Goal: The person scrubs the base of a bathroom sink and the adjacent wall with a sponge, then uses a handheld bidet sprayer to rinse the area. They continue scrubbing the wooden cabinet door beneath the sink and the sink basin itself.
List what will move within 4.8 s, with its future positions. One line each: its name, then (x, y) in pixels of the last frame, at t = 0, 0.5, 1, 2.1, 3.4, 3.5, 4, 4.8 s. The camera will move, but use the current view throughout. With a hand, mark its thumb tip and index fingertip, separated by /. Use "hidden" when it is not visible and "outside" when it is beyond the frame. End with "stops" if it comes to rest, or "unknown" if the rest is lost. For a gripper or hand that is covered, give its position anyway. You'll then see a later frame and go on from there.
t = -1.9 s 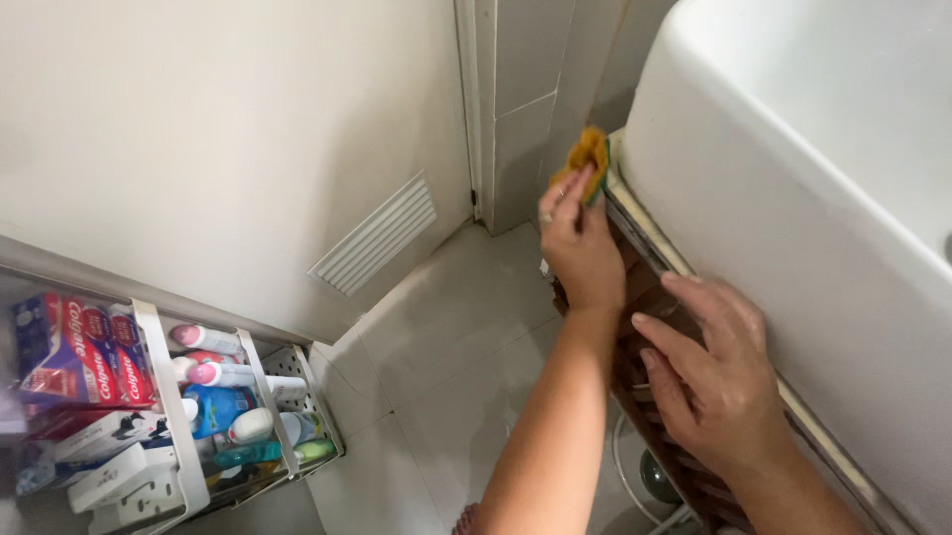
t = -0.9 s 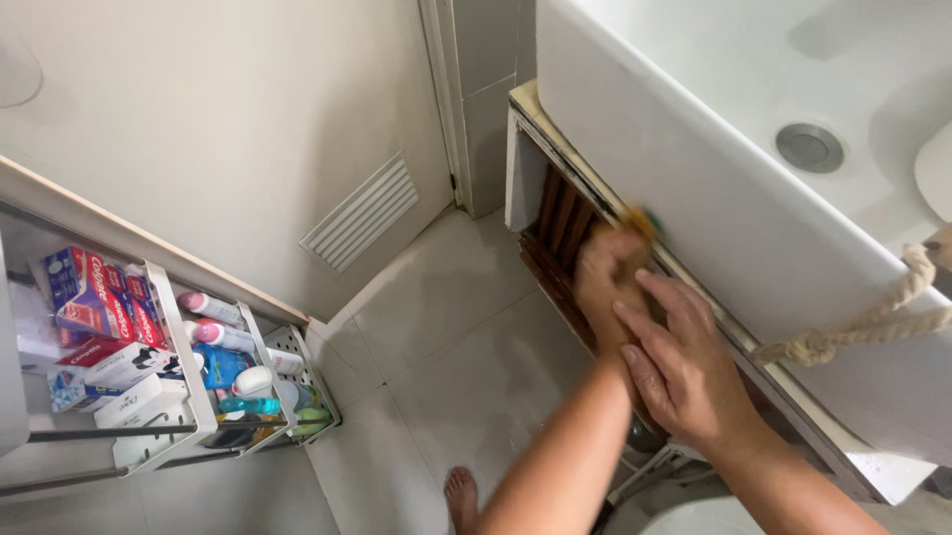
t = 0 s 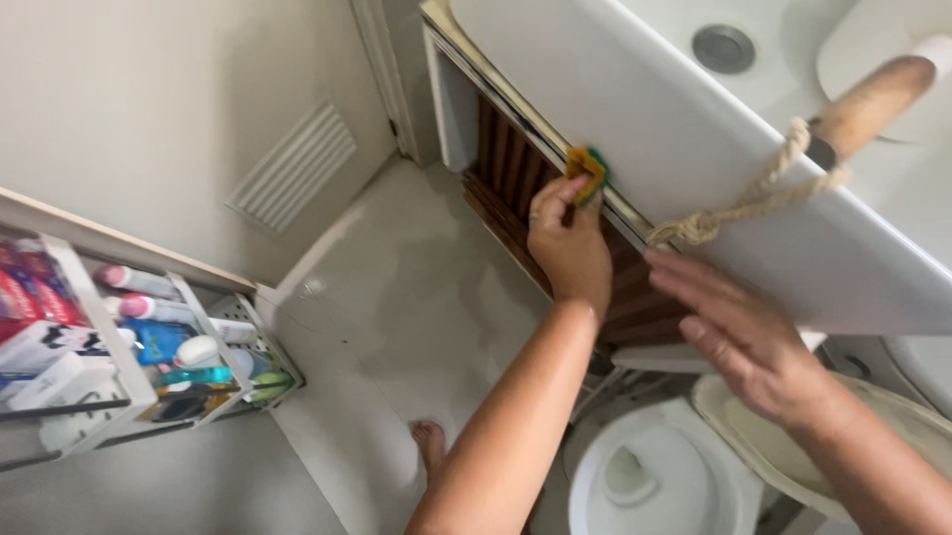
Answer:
yellow and green sponge: (586, 171) (664, 251) (677, 358) (697, 345) (491, 207) (478, 191) (475, 183) (513, 235)
left hand: (600, 210)/(598, 200) (671, 294)/(675, 280) (690, 374)/(687, 367) (683, 363)/(690, 352) (489, 216)/(488, 208) (475, 199)/(475, 193) (484, 195)/(486, 194) (518, 255)/(523, 251)
right hand: (687, 333)/(663, 278) (804, 364)/(743, 291) (736, 372)/(710, 321) (734, 371)/(715, 344) (521, 282)/(516, 260) (519, 284)/(515, 263) (513, 291)/(508, 276) (547, 335)/(538, 318)

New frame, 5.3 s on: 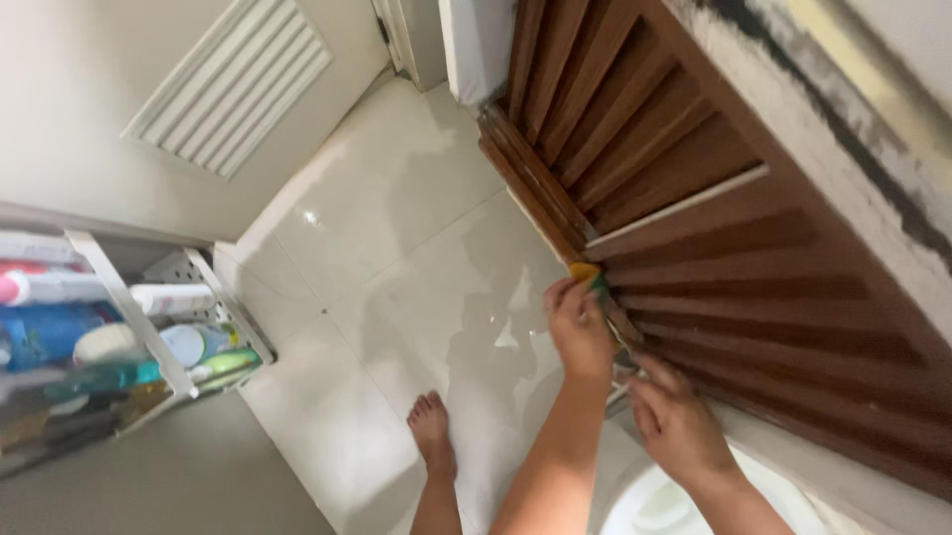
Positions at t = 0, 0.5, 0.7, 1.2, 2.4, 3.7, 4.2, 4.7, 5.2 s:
yellow and green sponge: (588, 278) (619, 319) (583, 257) (730, 220) (655, 297) (659, 323) (827, 377) (652, 341) (726, 382)
left hand: (585, 298)/(581, 286) (607, 317)/(613, 311) (587, 279)/(586, 271) (783, 277)/(788, 252) (693, 312)/(691, 316) (671, 340)/(667, 329) (850, 429)/(868, 428) (665, 360)/(664, 354) (753, 415)/(753, 400)
right hand: (630, 398)/(621, 372) (640, 390)/(628, 364) (638, 402)/(628, 376) (645, 432)/(644, 385) (672, 457)/(666, 425) (692, 474)/(691, 446) (665, 470)/(663, 444) (694, 508)/(678, 469) (686, 487)/(674, 462)

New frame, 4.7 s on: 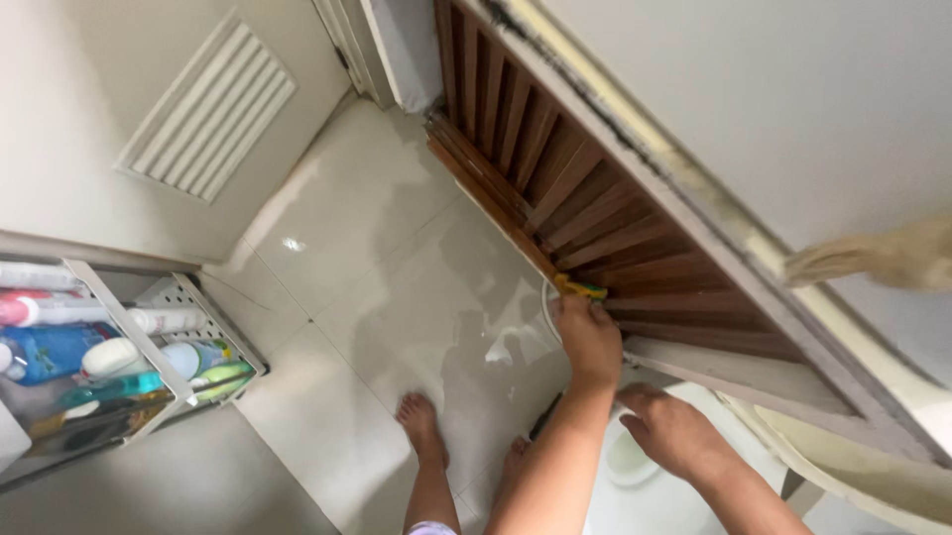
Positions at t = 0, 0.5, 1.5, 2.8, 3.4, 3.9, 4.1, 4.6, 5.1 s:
yellow and green sponge: (580, 290) (632, 308) (619, 330) (575, 298) (542, 252) (483, 221) (452, 170) (436, 101) outside
left hand: (591, 304)/(591, 299) (654, 330)/(653, 318) (648, 350)/(653, 351) (572, 295)/(574, 287) (540, 243)/(537, 240) (474, 221)/(469, 212) (437, 167)/(443, 158) (411, 103)/(425, 100) outside
right hand: (629, 422)/(616, 395) (625, 410)/(616, 393) (623, 431)/(624, 421) (608, 426)/(607, 410) (584, 410)/(575, 390) (534, 324)/(521, 300) (491, 249)/(476, 219) (431, 171)/(414, 142) (321, 26)/outside

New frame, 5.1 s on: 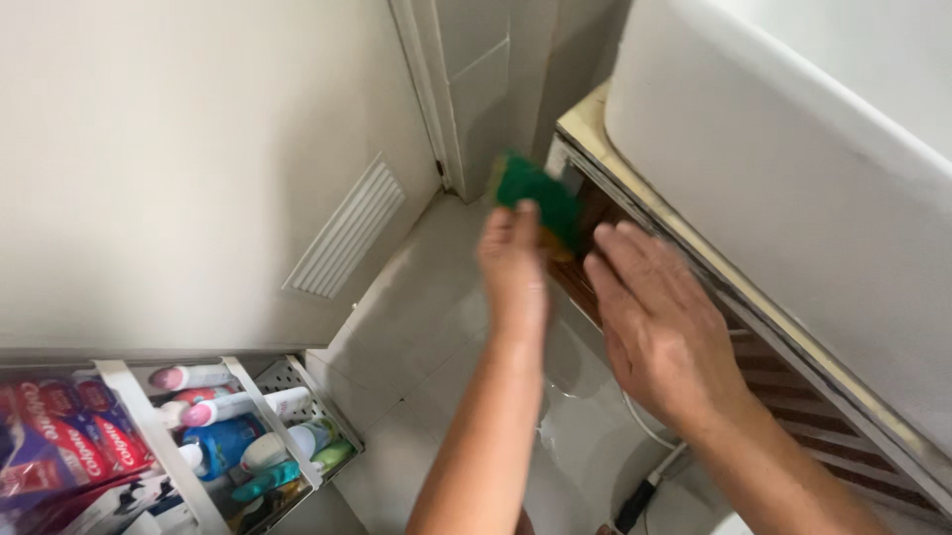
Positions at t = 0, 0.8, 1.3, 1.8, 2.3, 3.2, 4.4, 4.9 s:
yellow and green sponge: (538, 202) (556, 125) (611, 90) (651, 65) (746, 14) outside (762, 45) (758, 29)
left hand: (530, 204)/(543, 198) (544, 156)/(568, 150) (568, 110)/(597, 143) (625, 115)/(655, 93) (705, 48)/(732, 44) (799, 4)/outside (741, 48)/(747, 58) (697, 27)/(713, 43)
right hand: (610, 299)/(596, 258) (558, 187)/(546, 139) (494, 109)/(520, 64) (505, 57)/(573, 33) (524, 50)/(586, 9) unknown

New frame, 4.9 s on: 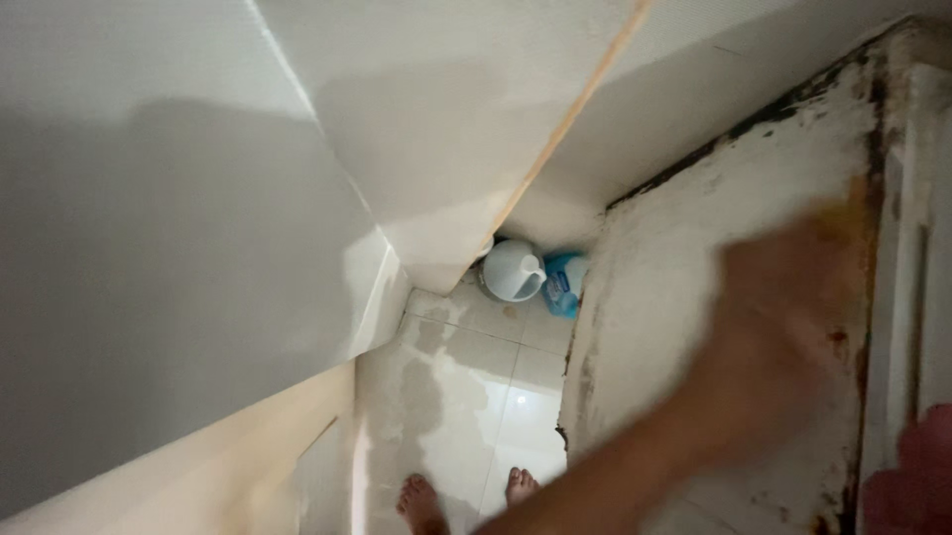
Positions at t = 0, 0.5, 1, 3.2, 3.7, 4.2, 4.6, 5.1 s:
yellow and green sponge: (826, 241) (752, 425) (768, 250) (584, 426) (580, 434) (591, 464) (587, 487) (628, 402)
left hand: (730, 253)/(718, 220) (769, 510)/(784, 436) (773, 315)/(795, 243) (571, 410)/(579, 392) (570, 435)/(577, 405) (589, 502)/(592, 466) (576, 511)/(584, 464) (617, 431)/(628, 390)

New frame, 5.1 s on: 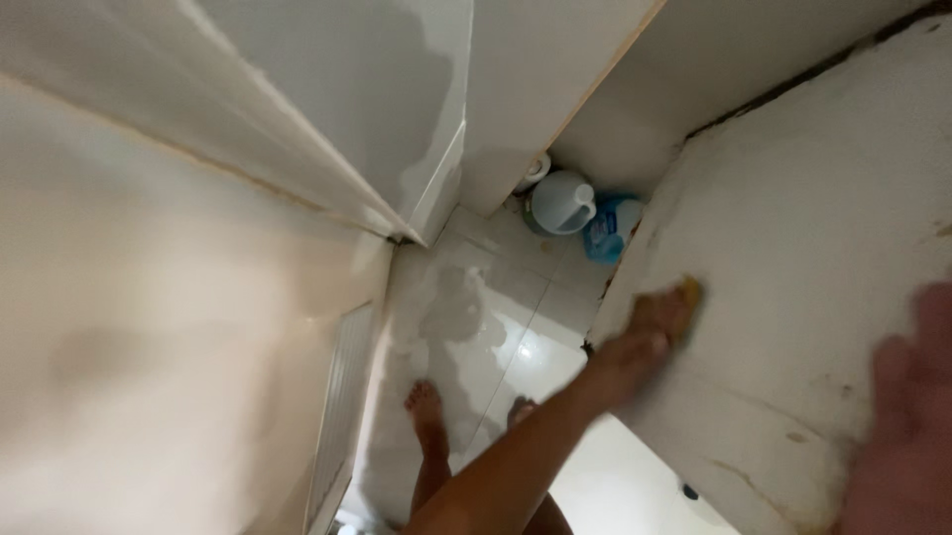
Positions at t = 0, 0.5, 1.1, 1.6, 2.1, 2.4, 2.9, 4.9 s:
yellow and green sponge: (678, 309) (669, 239) (699, 161) (716, 166) (883, 235) (854, 43) (901, 63) (687, 135)
left hand: (663, 331)/(678, 301) (664, 253)/(665, 238) (696, 163)/(701, 146) (729, 168)/(737, 143) (881, 288)/(910, 225) (825, 75)/(842, 54) (845, 117)/(844, 109) (696, 132)/(693, 122)
right hand: outside (946, 354)/(941, 305) (917, 373)/(884, 349) (891, 379)/(860, 360) (864, 377)/(842, 373) (862, 407)/(858, 392) (849, 392)/(836, 381) unknown

